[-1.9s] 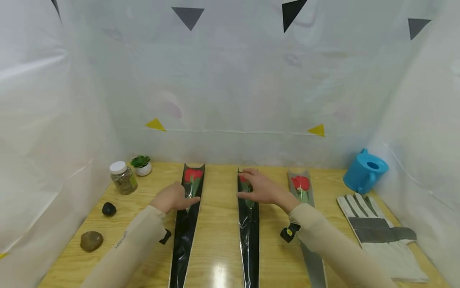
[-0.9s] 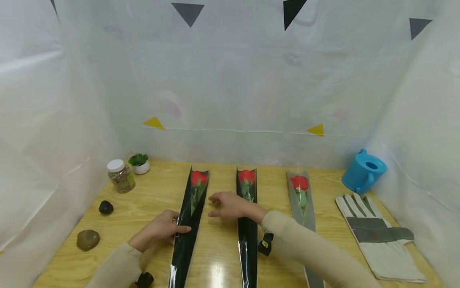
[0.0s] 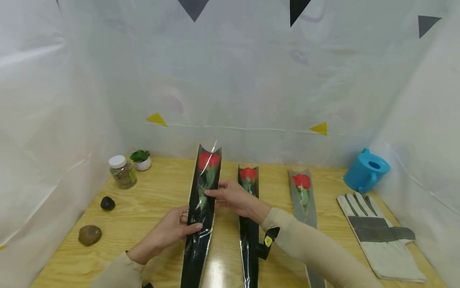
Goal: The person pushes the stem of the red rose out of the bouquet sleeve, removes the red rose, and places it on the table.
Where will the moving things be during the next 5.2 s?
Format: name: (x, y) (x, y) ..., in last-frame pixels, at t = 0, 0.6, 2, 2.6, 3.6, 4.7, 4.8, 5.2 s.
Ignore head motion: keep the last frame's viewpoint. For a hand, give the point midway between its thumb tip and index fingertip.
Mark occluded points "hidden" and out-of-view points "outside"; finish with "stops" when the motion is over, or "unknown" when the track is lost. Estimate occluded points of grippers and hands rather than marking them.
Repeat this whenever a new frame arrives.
black plastic bouquet sleeve: (201, 218) (212, 189) (231, 182) (229, 189) (229, 192) (231, 197) stops
red rose with leafy stem: (203, 190) (223, 166) (241, 176) (247, 177) (249, 176) (250, 177) (250, 177) (255, 174)
left hand: (205, 216) (206, 226) (201, 226) (203, 228) (200, 236) (203, 235) (203, 235) (212, 234)
right hand: (208, 191) (227, 159) (246, 170) (238, 180) (245, 177) (236, 187) stops

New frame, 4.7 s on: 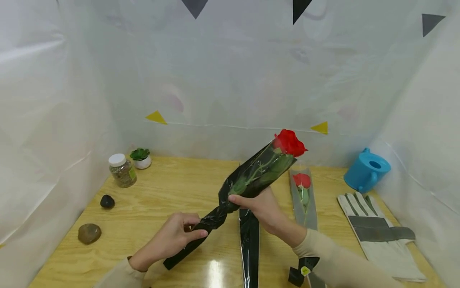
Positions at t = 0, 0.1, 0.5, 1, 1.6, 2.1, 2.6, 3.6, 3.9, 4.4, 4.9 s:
black plastic bouquet sleeve: (231, 197) (232, 196) (234, 195) (233, 194) (232, 195) (230, 196) (228, 198) (227, 200) (227, 202) (227, 204) (225, 209)
red rose with leafy stem: (252, 178) (252, 177) (257, 174) (258, 172) (258, 169) (252, 168) (253, 168) (257, 166) (265, 162) (260, 165) (258, 166)
left hand: (204, 235) (204, 234) (213, 234) (203, 238) (199, 240) (210, 242) (211, 240) (213, 243) (211, 243) (217, 235) (222, 235)
right hand: (237, 187) (236, 187) (239, 185) (243, 182) (247, 175) (247, 180) (238, 183) (239, 184) (244, 180) (240, 186) (233, 197)

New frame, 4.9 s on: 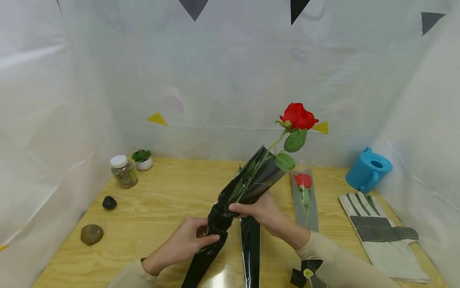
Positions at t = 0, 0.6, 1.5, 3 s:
black plastic bouquet sleeve: (226, 210) (227, 210) (221, 220) (201, 217)
red rose with leafy stem: (259, 166) (263, 164) (250, 173) (349, 121)
left hand: (223, 235) (219, 240) (222, 237) (196, 218)
right hand: (234, 198) (238, 194) (238, 188) (386, 108)

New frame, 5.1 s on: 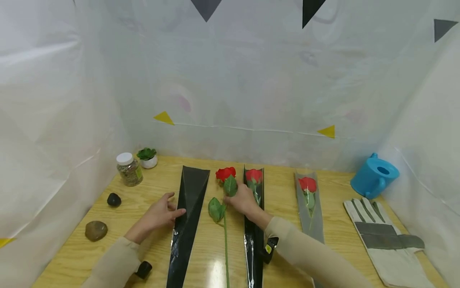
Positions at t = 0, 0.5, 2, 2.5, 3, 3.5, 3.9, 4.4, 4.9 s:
black plastic bouquet sleeve: (254, 229) (254, 229) (259, 226) (258, 211) (258, 201) stops
red rose with leafy stem: (255, 196) (255, 196) (258, 203) (262, 186) (268, 179) (274, 179) (280, 178) (275, 177) (271, 175)
left hand: (182, 202) (188, 206) (249, 244) (254, 250) (252, 240) (243, 249) (244, 250) (247, 245) (246, 233)
right hand: (231, 189) (241, 186) (261, 196) (266, 174) (275, 168) (274, 167) (277, 166) (279, 179) (265, 186)

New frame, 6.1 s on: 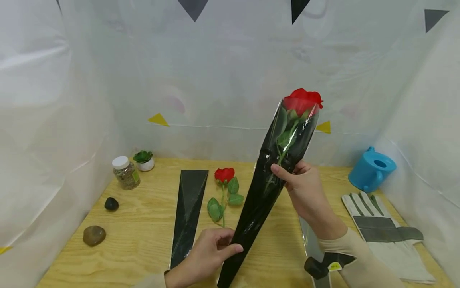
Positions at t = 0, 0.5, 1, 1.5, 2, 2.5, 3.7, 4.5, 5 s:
black plastic bouquet sleeve: (262, 194) (259, 194) (254, 196) (253, 200) (250, 203) (249, 205) (254, 204) (253, 205) (250, 209)
red rose with leafy stem: (280, 162) (280, 163) (274, 166) (268, 170) (264, 171) (264, 170) (272, 166) (274, 163) (271, 162)
left hand: (242, 249) (231, 244) (229, 240) (226, 241) (228, 241) (229, 238) (227, 245) (233, 239) (237, 239)
right hand: (284, 171) (279, 158) (270, 169) (265, 173) (259, 183) (255, 188) (261, 185) (263, 180) (258, 186)

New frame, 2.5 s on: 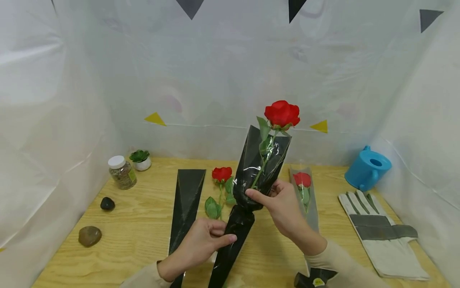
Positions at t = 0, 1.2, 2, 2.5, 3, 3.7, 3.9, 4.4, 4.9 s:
black plastic bouquet sleeve: (247, 204) (251, 203) (250, 204) (247, 208) (244, 208) (245, 209) (240, 212) (232, 221) (230, 221)
red rose with leafy stem: (262, 169) (269, 165) (272, 162) (268, 161) (276, 161) (295, 163) (295, 167) (270, 179) (261, 180)
left hand: (226, 238) (225, 245) (231, 238) (234, 239) (237, 225) (225, 231) (221, 232) (227, 236) (216, 236)
right hand: (252, 187) (258, 184) (260, 179) (255, 185) (252, 191) (267, 190) (263, 181) (238, 201) (249, 191)

